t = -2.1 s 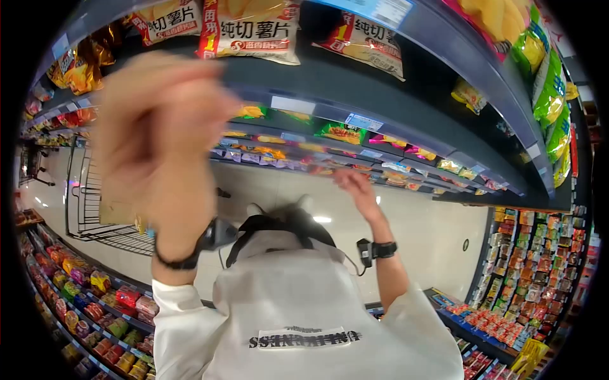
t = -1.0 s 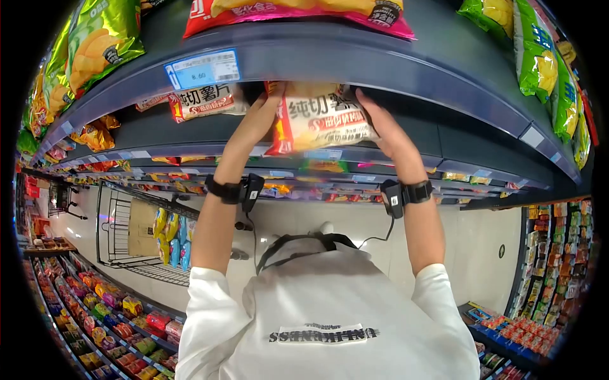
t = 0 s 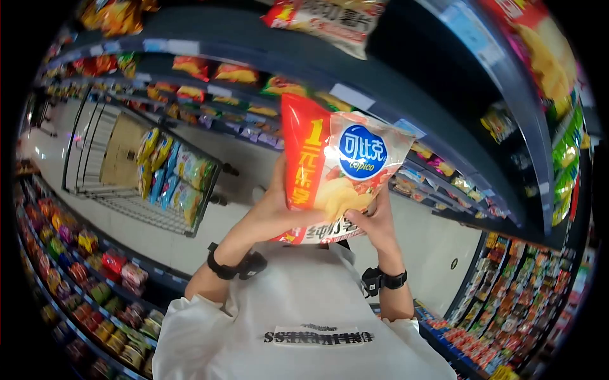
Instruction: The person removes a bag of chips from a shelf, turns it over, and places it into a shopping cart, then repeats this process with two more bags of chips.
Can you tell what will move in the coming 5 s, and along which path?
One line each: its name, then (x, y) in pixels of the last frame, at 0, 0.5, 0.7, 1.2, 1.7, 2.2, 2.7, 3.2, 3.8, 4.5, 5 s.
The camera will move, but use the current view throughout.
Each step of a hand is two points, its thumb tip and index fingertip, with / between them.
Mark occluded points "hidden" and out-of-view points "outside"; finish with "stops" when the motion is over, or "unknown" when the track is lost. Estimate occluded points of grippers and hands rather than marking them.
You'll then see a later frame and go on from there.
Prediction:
red and white Copico chip bag: (341, 171) (220, 242) (214, 271) (156, 327) (112, 327) (73, 266) (62, 257) (64, 273) (59, 280) (64, 284) (77, 282)
left hand: (326, 214)/(299, 148) (248, 240)/(218, 206) (242, 265)/(210, 240) (193, 295)/(189, 277) (168, 312)/(145, 289) (149, 281)/(103, 262) (113, 273)/(110, 273) (112, 293)/(113, 296) (120, 301)/(116, 303) (99, 267)/(89, 253) (104, 263)/(103, 253)
right hand: (346, 213)/(367, 168) (292, 237)/(291, 156) (277, 246)/(255, 178) (212, 297)/(188, 248) (168, 272)/(161, 234) (155, 189)/(150, 198) (135, 181)/(134, 185) (136, 190)/(133, 195) (126, 202)/(123, 205) (104, 241)/(99, 207) (118, 237)/(119, 212)

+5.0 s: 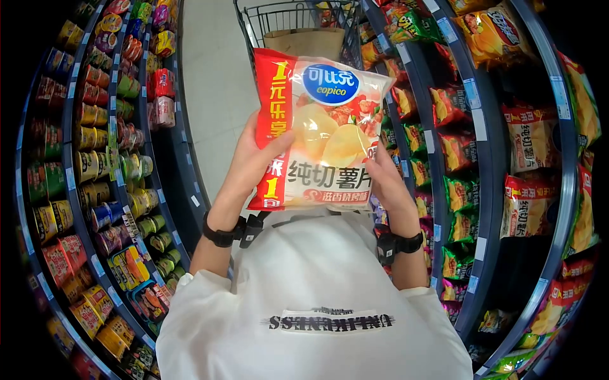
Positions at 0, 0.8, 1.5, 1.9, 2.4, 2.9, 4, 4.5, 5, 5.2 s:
red and white Copico chip bag: (319, 133) (327, 139) (285, 139) (268, 135) (286, 132) (324, 117) (329, 132) (321, 143) (316, 145) (308, 151)
left hand: (292, 134)/(277, 112) (280, 143)/(263, 113) (259, 162)/(302, 156) (252, 161)/(308, 167) (264, 151)/(318, 165) (243, 118)/(276, 106) (294, 131)/(279, 107) (274, 135)/(269, 121) (236, 125)/(243, 111) (222, 112)/(231, 104)
right hand: (363, 160)/(359, 131) (367, 152)/(359, 140) (345, 210)/(327, 180) (345, 176)/(363, 126) (351, 163)/(347, 128) (364, 155)/(368, 127) (349, 174)/(360, 138) (344, 184)/(354, 146) (341, 188)/(350, 149) (339, 191)/(345, 151)

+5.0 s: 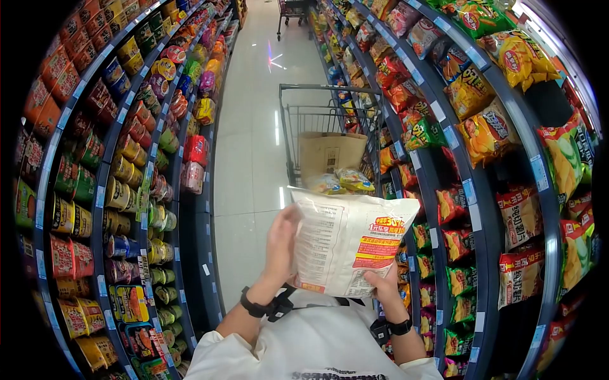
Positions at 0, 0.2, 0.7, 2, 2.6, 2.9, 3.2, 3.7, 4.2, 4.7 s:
red and white Copico chip bag: (349, 242) (343, 246) (341, 253) (321, 241) (280, 243) (279, 247) (287, 244) (343, 219) (379, 210) (393, 206)
left hand: (295, 219)/(299, 210) (285, 207)/(290, 202) (285, 202)/(287, 200) (297, 271)/(292, 246) (262, 263)/(262, 241) (262, 263)/(262, 242) (269, 263)/(269, 242) (314, 245)/(305, 225) (348, 240)/(338, 221) (361, 233)/(354, 215)
right hand: (363, 274)/(371, 246) (362, 276)/(368, 247) (361, 276)/(363, 252) (346, 257)/(345, 245) (314, 246)/(309, 244) (311, 247)/(304, 247) (319, 248)/(313, 246) (362, 236)/(364, 223) (389, 234)/(393, 214) (400, 232)/(403, 213)

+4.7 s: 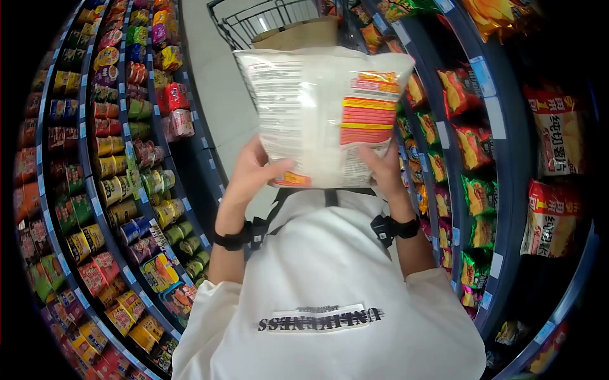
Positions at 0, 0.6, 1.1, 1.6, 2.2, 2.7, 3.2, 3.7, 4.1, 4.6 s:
red and white Copico chip bag: (324, 116) (334, 105) (288, 123) (302, 158) (323, 154) (332, 121) (330, 118) (335, 119) stops
left hand: (292, 162)/(286, 133) (290, 165)/(251, 123) (263, 137)/(274, 120) (266, 159)/(283, 156) (308, 158)/(299, 153) (327, 130)/(314, 122) (329, 130)/(327, 114) (300, 147)/(299, 145) (292, 159)/(297, 155) (319, 204)/(324, 205)
right hand: (360, 148)/(366, 115) (363, 137)/(368, 113) (305, 212)/(287, 164) (332, 174)/(330, 143) (338, 154)/(349, 144) (341, 129)/(353, 111) (334, 132)/(334, 113) (352, 155)/(350, 151) (357, 205)/(360, 200) (358, 258)/(363, 251)

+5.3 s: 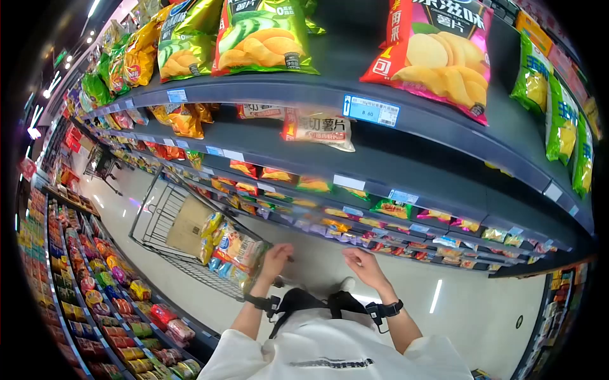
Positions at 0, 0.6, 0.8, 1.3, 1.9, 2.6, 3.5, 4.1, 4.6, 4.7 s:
red and white Copico chip bag: (318, 126) (318, 126) (316, 126) (318, 134) (327, 171) (308, 252) (218, 294) (203, 272) (195, 264) (192, 263)
left hand: (286, 251)/(290, 245) (275, 143)/(269, 133) (289, 128)/(282, 117) (291, 129)/(284, 116) (280, 187)/(273, 162) (287, 283)/(270, 254) (196, 316)/(196, 307) (189, 297)/(183, 291) (182, 284)/(176, 279) (179, 282)/(174, 278)
right hand: (349, 261)/(346, 252) (337, 165)/(338, 155) (338, 143)/(349, 132) (330, 141)/(341, 128) (324, 207)/(337, 189) (329, 274)/(326, 250) (228, 299)/(232, 290) (211, 273)/(212, 265) (206, 260)/(204, 254) (201, 259)/(201, 253)

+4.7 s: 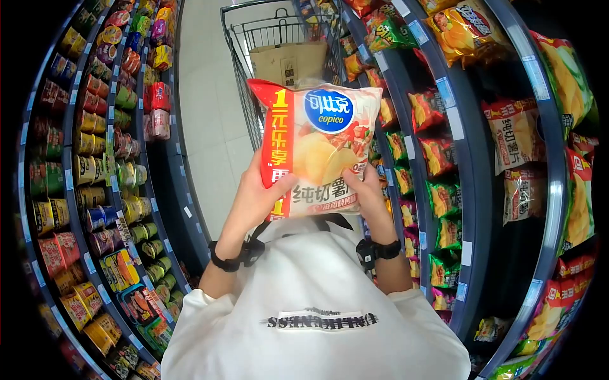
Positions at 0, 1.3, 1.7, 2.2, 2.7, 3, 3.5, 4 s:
red and white Copico chip bag: (313, 149) (301, 129) (283, 153) (283, 159) (278, 152) (271, 150) (265, 149) (260, 147)
left hand: (295, 176)/(279, 148) (287, 147)/(276, 113) (267, 164)/(288, 155) (250, 162)/(285, 159) (246, 164)/(271, 155) (238, 165)/(261, 154) (235, 165)/(257, 151) (235, 168)/(254, 153)
right hand: (343, 170)/(341, 156) (319, 205)/(341, 146) (328, 209)/(324, 174) (321, 196)/(328, 149) (327, 196)/(329, 153) (325, 196)/(326, 154) (328, 193)/(326, 154) (333, 186)/(334, 150)

